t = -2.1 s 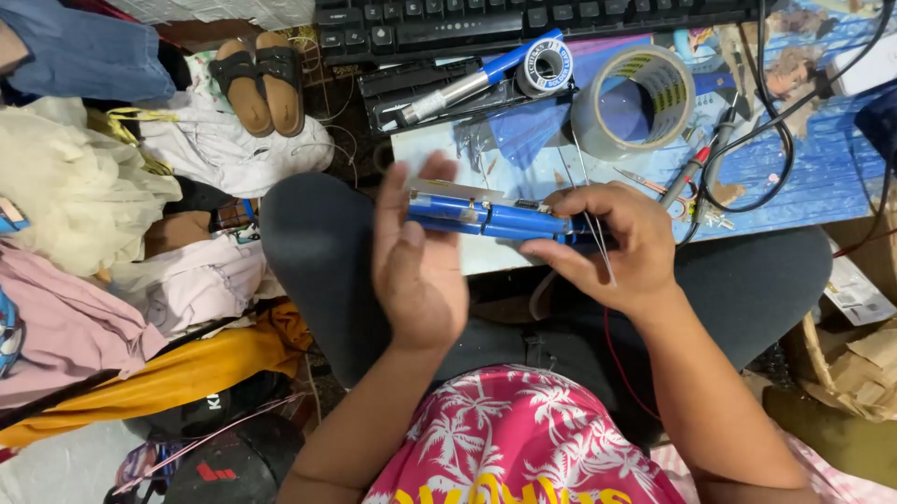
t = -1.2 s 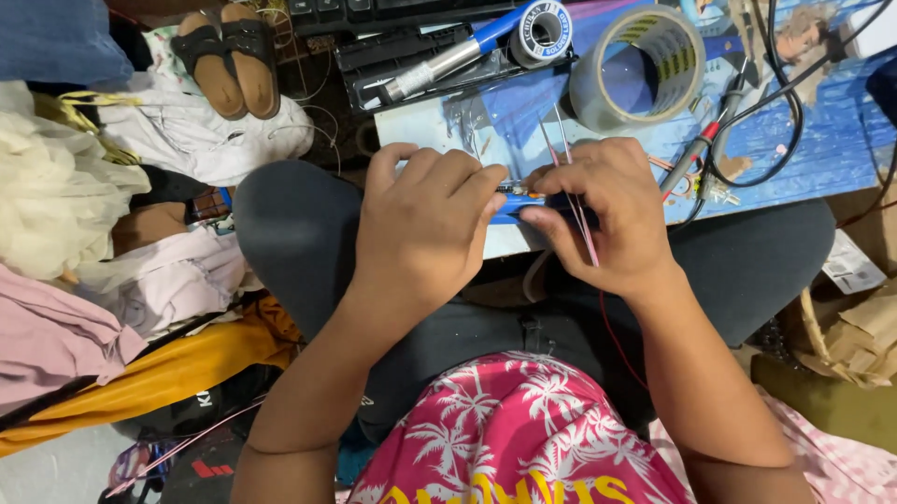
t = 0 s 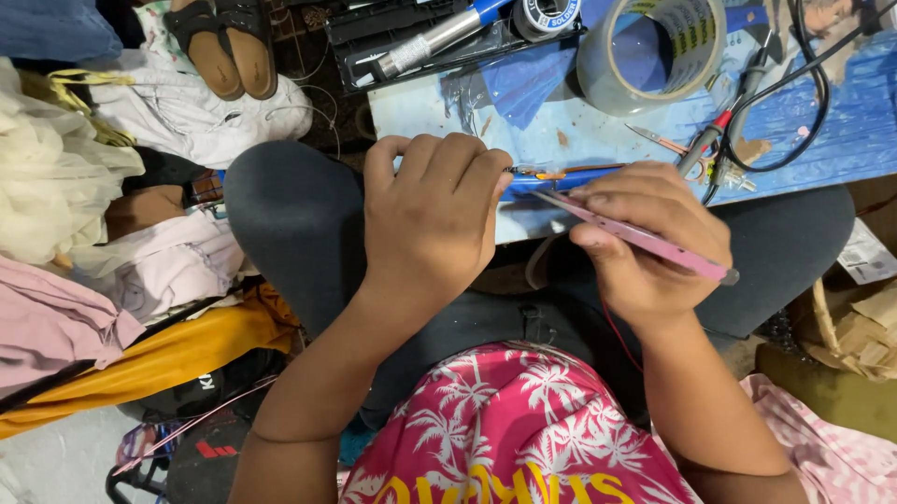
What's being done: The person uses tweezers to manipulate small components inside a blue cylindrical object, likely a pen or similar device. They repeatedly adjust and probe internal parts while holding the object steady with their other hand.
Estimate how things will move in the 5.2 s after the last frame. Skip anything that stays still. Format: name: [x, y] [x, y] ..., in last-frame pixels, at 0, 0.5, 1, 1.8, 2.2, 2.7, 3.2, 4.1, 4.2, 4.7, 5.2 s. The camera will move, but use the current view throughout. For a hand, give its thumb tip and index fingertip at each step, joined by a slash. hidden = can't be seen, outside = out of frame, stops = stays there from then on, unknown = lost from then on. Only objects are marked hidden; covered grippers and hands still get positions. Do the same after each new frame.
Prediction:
pink metal tweezers: [634, 235] [570, 258] [565, 256] [589, 257] [589, 261] [590, 265] [591, 262] stops
left hand: [497, 166]/[500, 168] [500, 163]/[501, 170] [503, 167]/[501, 174] [499, 171]/[513, 193] [507, 199]/[514, 197] [518, 194]/[516, 194] [522, 196]/[512, 195] [524, 199]/[515, 190] [521, 199]/[513, 190] [526, 181]/[509, 199] [530, 200]/[514, 185]
right hand: [577, 228]/[593, 209] [540, 228]/[550, 227] [541, 226]/[549, 227] [557, 226]/[560, 231] [555, 231]/[561, 236] [555, 233]/[562, 240] [559, 234]/[569, 240] stops

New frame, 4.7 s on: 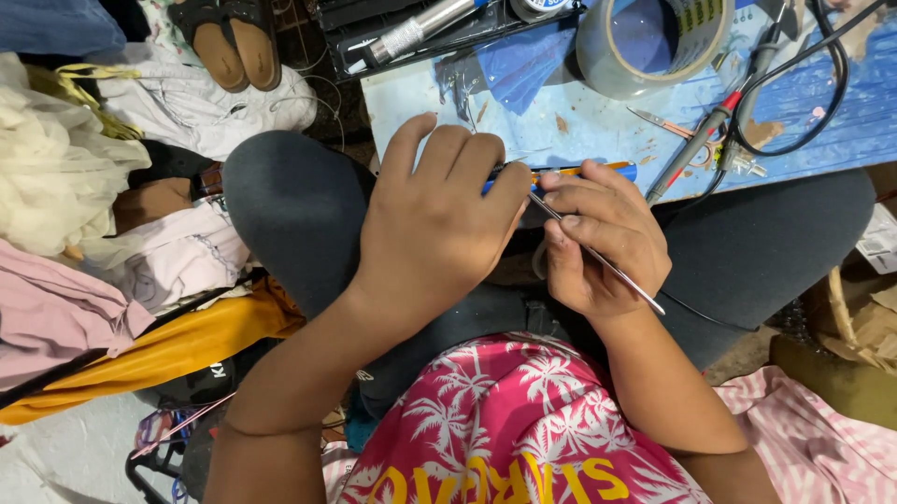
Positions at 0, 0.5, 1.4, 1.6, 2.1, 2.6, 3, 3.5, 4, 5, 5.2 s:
pink metal tweezers: [593, 251] [594, 249] [596, 247] [599, 246] [602, 247] [605, 247] [609, 244] [624, 244] [619, 248] stops
left hand: [520, 166]/[503, 185] [527, 187]/[510, 172] [526, 174]/[514, 170] [528, 164]/[510, 171] [529, 167]/[509, 173] [527, 162]/[503, 180] [523, 167]/[503, 182] [531, 166]/[503, 186] [531, 167]/[506, 182] [534, 170]/[513, 185] [531, 165]/[515, 184]
right hand: [560, 224]/[571, 231] [560, 223]/[573, 230] [562, 216]/[573, 223] [562, 213]/[574, 223] [564, 217]/[576, 224] [564, 211]/[576, 221] [563, 210]/[576, 220] [577, 214]/[593, 218] [577, 219]/[592, 224] stops

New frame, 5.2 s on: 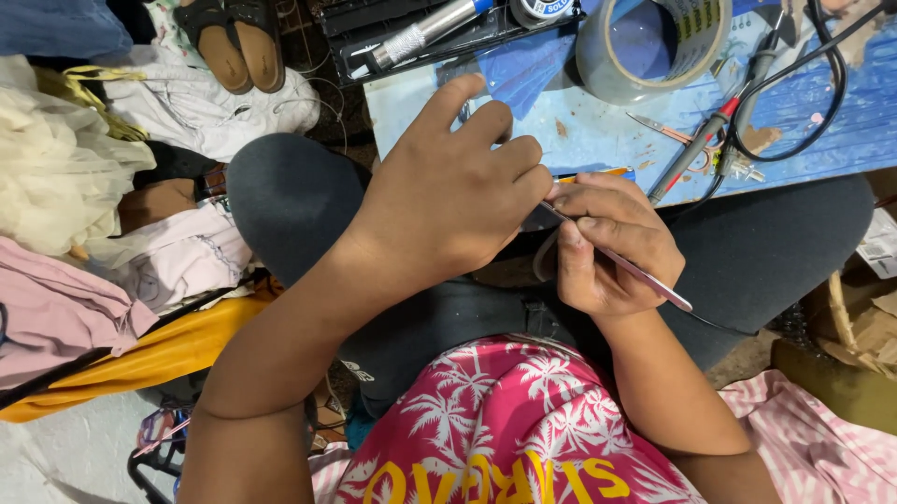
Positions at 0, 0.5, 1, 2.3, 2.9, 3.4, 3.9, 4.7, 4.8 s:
pink metal tweezers: [612, 255] [611, 258] [611, 256] [598, 183] [591, 175] [586, 172] [583, 172] [615, 171] [597, 165]
left hand: [530, 168]/[514, 187] [527, 171]/[512, 189] [530, 174]/[512, 189] [493, 202]/[492, 170] [507, 211]/[498, 163] [521, 215]/[498, 156] [492, 169]/[486, 164] [512, 191]/[505, 160] [509, 194]/[504, 159]
right hand: [571, 225]/[588, 228] [570, 228]/[587, 231] [571, 227]/[587, 230] [544, 200]/[567, 192] [535, 199]/[562, 187] [542, 198]/[549, 177] [542, 196]/[539, 180] [582, 187]/[572, 136] [565, 180]/[555, 152]

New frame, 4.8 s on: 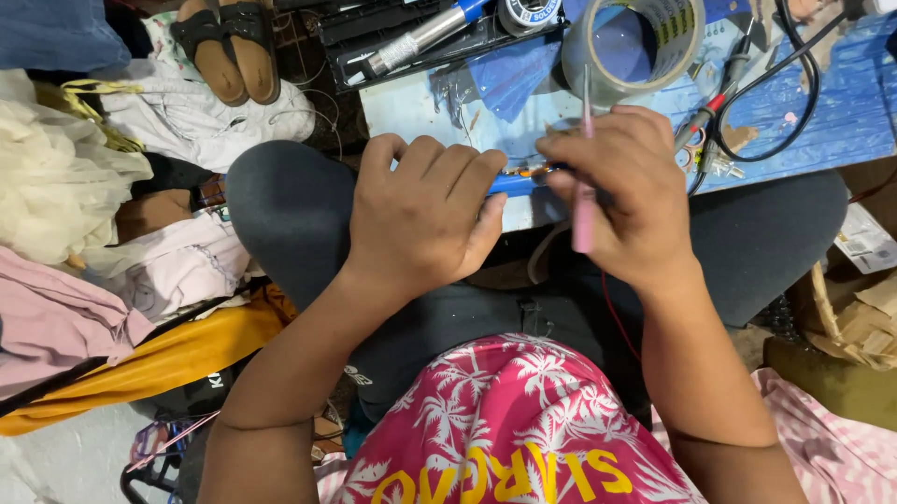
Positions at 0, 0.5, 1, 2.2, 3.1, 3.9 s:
pink metal tweezers: [584, 162] [557, 159] [652, 227] [544, 253] [554, 247] [555, 258]
left hand: [501, 192]/[496, 158] [489, 176]/[489, 169] [489, 175]/[489, 168] [493, 176]/[490, 169] [472, 177]/[499, 166] [479, 178]/[500, 167]
right hand: [554, 177]/[544, 151] [523, 177]/[522, 161] [592, 201]/[603, 163] [524, 233]/[524, 228] [525, 231]/[526, 217] [522, 236]/[535, 230]

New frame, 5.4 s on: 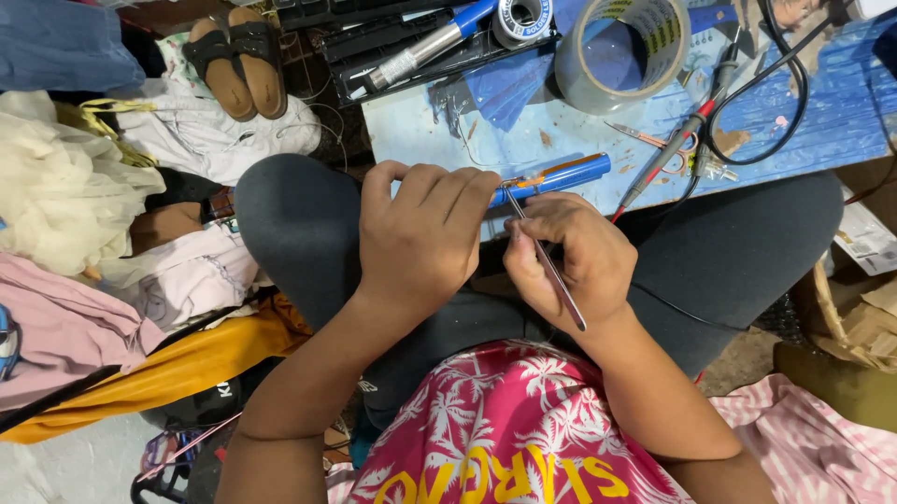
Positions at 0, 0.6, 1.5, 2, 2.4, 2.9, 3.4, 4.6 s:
pink metal tweezers: [544, 258] [551, 255] [577, 240] [588, 241] [584, 243] [582, 238] [584, 234] [590, 219]
left hand: [467, 187]/[498, 178] [467, 188]/[500, 182] [502, 201]/[503, 186] [494, 196]/[500, 181] [484, 193]/[498, 179] [488, 188]/[494, 179] stops
right hand: [514, 232]/[520, 226] [521, 232]/[527, 227] [538, 221]/[542, 219] [538, 232]/[552, 213] [541, 235]/[544, 227] [535, 228]/[538, 220] [534, 222]/[537, 217] [533, 209]/[539, 209]

